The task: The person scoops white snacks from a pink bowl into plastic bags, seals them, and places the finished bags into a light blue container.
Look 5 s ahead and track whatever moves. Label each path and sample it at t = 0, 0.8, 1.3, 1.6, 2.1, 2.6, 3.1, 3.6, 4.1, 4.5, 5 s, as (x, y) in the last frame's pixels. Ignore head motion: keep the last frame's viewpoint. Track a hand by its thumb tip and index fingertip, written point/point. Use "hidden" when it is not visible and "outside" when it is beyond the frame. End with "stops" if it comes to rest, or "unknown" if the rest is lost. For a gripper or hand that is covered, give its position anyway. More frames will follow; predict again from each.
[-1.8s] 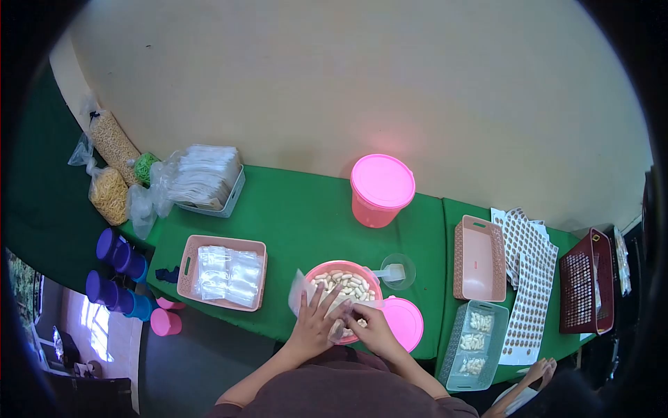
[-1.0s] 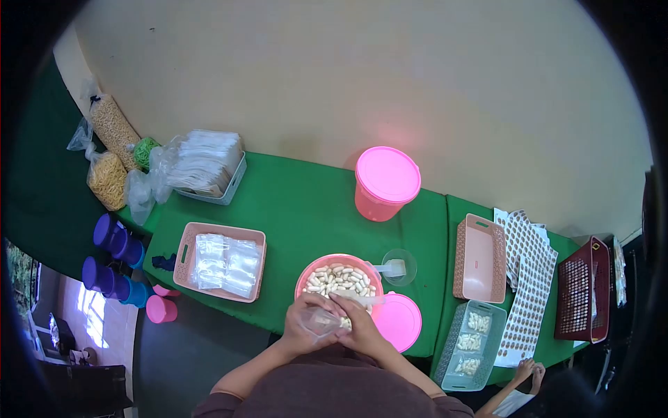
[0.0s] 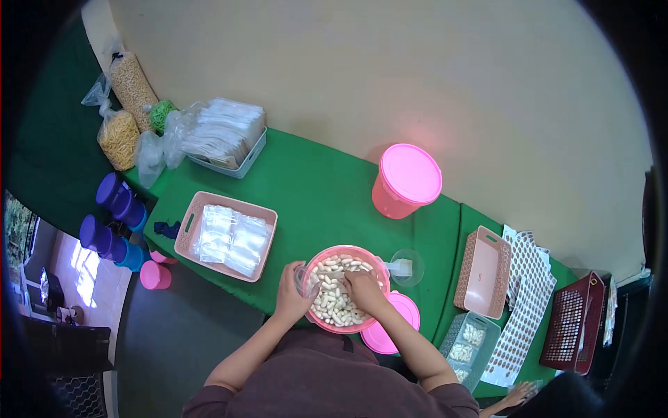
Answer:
clear plastic scoop: (340, 278) (340, 291) (362, 291) (366, 293) (364, 298) (370, 295) (351, 290) (373, 279) (382, 284) (363, 285) (359, 286)
small clear zip bag: (305, 280) (297, 283) (298, 289) (299, 288) (324, 294) (300, 281) (302, 282) (311, 284) (320, 289) (285, 290) (338, 305)
left hand: (319, 287)/(302, 264) (314, 283)/(297, 264) (337, 301)/(338, 275) (339, 299)/(340, 269) (353, 307)/(348, 277) (313, 280)/(298, 257) (314, 282)/(302, 259) (325, 290)/(318, 264) (335, 298)/(324, 271) (275, 278)/(296, 251) (335, 300)/(333, 292)
right hand: (341, 281)/(345, 280) (353, 286)/(357, 290) (375, 291)/(386, 290) (377, 298)/(394, 300) (369, 304)/(371, 282) (379, 285)/(377, 285) (360, 281)/(358, 276) (407, 273)/(401, 269) (384, 298)/(396, 287) (361, 281)/(371, 267) (349, 299)/(349, 293)

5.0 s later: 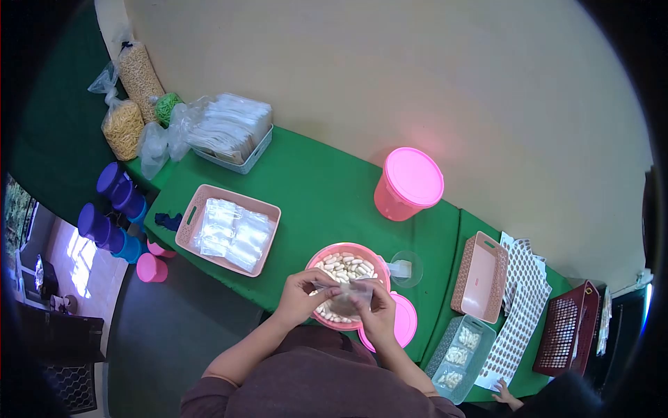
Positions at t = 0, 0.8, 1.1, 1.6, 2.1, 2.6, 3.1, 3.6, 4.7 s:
small clear zip bag: (343, 299) (346, 321) (346, 332) (492, 329) (453, 355) hidden hidden hidden hidden
small clear zip bag: hidden hidden hidden (247, 235) (245, 238) (365, 294) (342, 294) (340, 289) (341, 302)
left hand: (339, 295)/(338, 286) (340, 305)/(342, 301) (329, 313)/(340, 304) (249, 250)/(239, 233) (231, 238)/(228, 232) (348, 320)/(348, 283) (344, 301)/(337, 293) (349, 312)/(351, 305) (353, 312)/(350, 289)
right hand: (354, 294)/(354, 288) (362, 303)/(355, 300) (361, 312)/(355, 309) (500, 326)/(506, 324) (460, 320)/(471, 312) (372, 302)/(367, 296) (364, 308)/(372, 292) (360, 307)/(360, 286) (359, 317)/(378, 271)

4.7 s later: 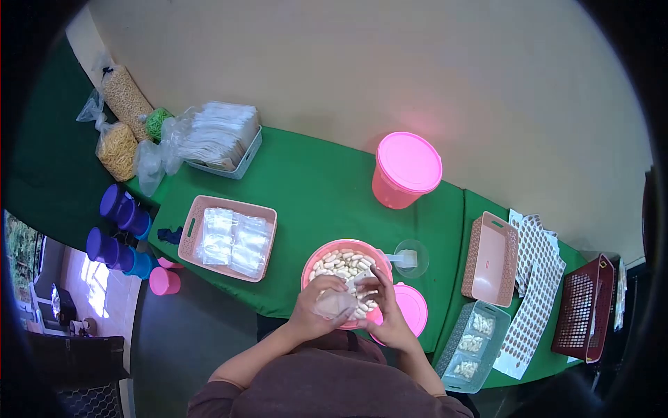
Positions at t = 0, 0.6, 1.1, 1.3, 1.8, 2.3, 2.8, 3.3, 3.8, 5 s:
clear plastic scoop: (358, 279) (351, 287) (346, 283) (342, 287) (342, 284) (372, 266) (384, 276) (352, 275) (365, 274) (375, 266)
small clear zip bag: (335, 305) (294, 289) (273, 277) (273, 276) (279, 272) (307, 280) (327, 284) (308, 272) (303, 276) (290, 275)
left hand: (350, 314)/(342, 291) (302, 287)/(273, 264) (285, 274)/(251, 252) (287, 274)/(258, 252) (297, 274)/(271, 246) (325, 295)/(322, 260) (340, 299)/(334, 267) (318, 284)/(303, 251) (314, 288)/(307, 255) (307, 279)/(278, 254)
right hand: (355, 319)/(372, 270) (345, 304)/(351, 278) (344, 282)/(342, 278) (350, 277)/(349, 275) (364, 268)/(357, 268) (411, 259)/(402, 254) (400, 287)/(406, 279) (360, 265)/(360, 262) (399, 259)/(393, 258) (410, 260)/(405, 258)

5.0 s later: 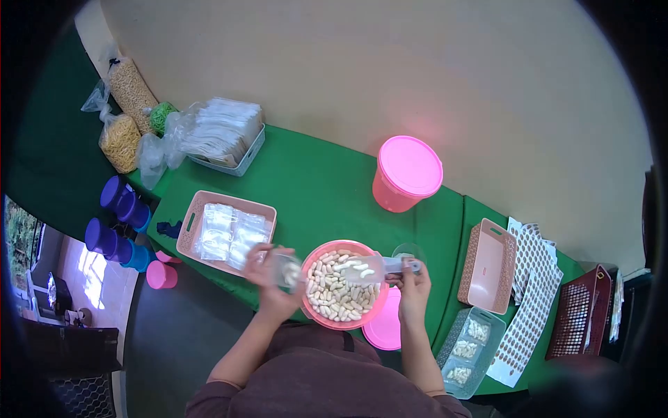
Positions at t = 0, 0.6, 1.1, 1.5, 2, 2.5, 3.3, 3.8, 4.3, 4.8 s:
clear plastic scoop: (373, 268) (355, 274) stops
small clear zip bag: (287, 273) (331, 295) (338, 311) (483, 294) (453, 355) (453, 355) (453, 355) (453, 355) (453, 355) hidden
small clear zip bag: hidden hidden hidden (248, 230) (244, 224) (349, 285) (337, 284) (324, 283) (321, 305) (234, 277)
left hand: (304, 277)/(277, 250) (323, 280)/(326, 268) (334, 290)/(338, 288) (260, 251)/(247, 235) (252, 251)/(223, 222) (332, 307)/(338, 282) (332, 294)/(331, 276) (339, 305)/(339, 281) (336, 316)/(322, 284) (243, 276)/(221, 244)
right hand: (407, 263)/(402, 261) (350, 290)/(353, 271) (354, 294)/(351, 292) (507, 298)/(507, 295) (478, 298)/(488, 291) (387, 295)/(388, 280) (350, 299)/(358, 299) (343, 305)/(344, 295) (323, 328)/(335, 279) (355, 304)/(352, 289)

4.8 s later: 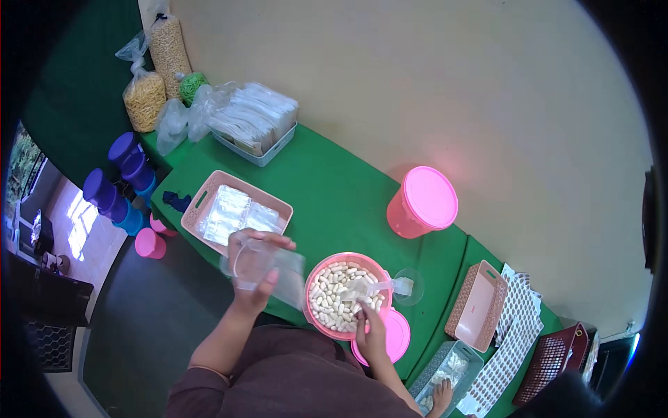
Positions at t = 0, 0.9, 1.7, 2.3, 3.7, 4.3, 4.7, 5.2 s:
clear plastic scoop: (363, 289) (358, 298) (355, 292) (351, 296) (342, 296) (369, 287) (390, 288) (375, 286)
small clear zip bag: (266, 270) (296, 268) (305, 265) (307, 266) (318, 276) (319, 284) (317, 273) (332, 293)
left hand: (278, 271)/(260, 233) (304, 282)/(301, 247) (312, 283)/(311, 246) (316, 283)/(313, 249) (321, 291)/(323, 258) (325, 304)/(337, 270) (330, 283)/(314, 251) (331, 278)/(333, 267)
right hand: (358, 317)/(360, 302) (365, 304)/(372, 306) (356, 295)/(357, 289) (378, 287)/(372, 284) (365, 285)/(358, 285) (401, 288)/(399, 283) (417, 305)/(419, 302) (369, 294)/(387, 273)

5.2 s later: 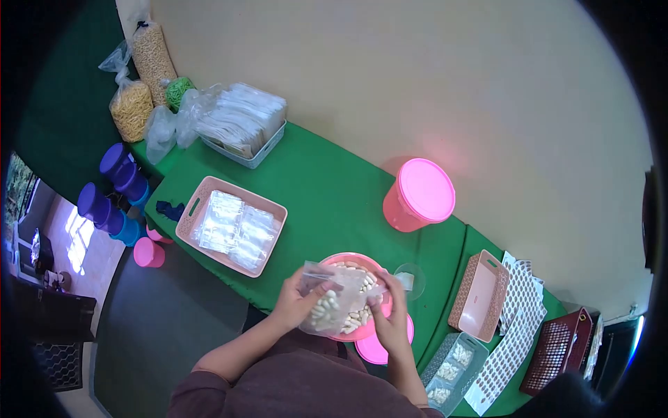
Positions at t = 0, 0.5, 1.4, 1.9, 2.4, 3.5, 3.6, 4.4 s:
small clear zip bag: (331, 299) (334, 323) (453, 379) stops
small clear zip bag: hidden hidden (279, 228) (338, 317) (347, 308) (353, 332) (353, 335) (348, 321)
left hand: (329, 284)/(330, 273) (340, 293)/(342, 293) (265, 234)/(263, 232) (347, 302)/(348, 291) (349, 311)/(346, 291) (357, 348)/(372, 313) (357, 354)/(368, 313) (356, 334)/(356, 305)
right hand: (369, 297)/(386, 275) (358, 303)/(354, 296) (451, 318)/(459, 309) (354, 312)/(351, 307) (358, 316)/(362, 306) (352, 328)/(356, 329) (351, 329)/(356, 331) (359, 320)/(361, 325)

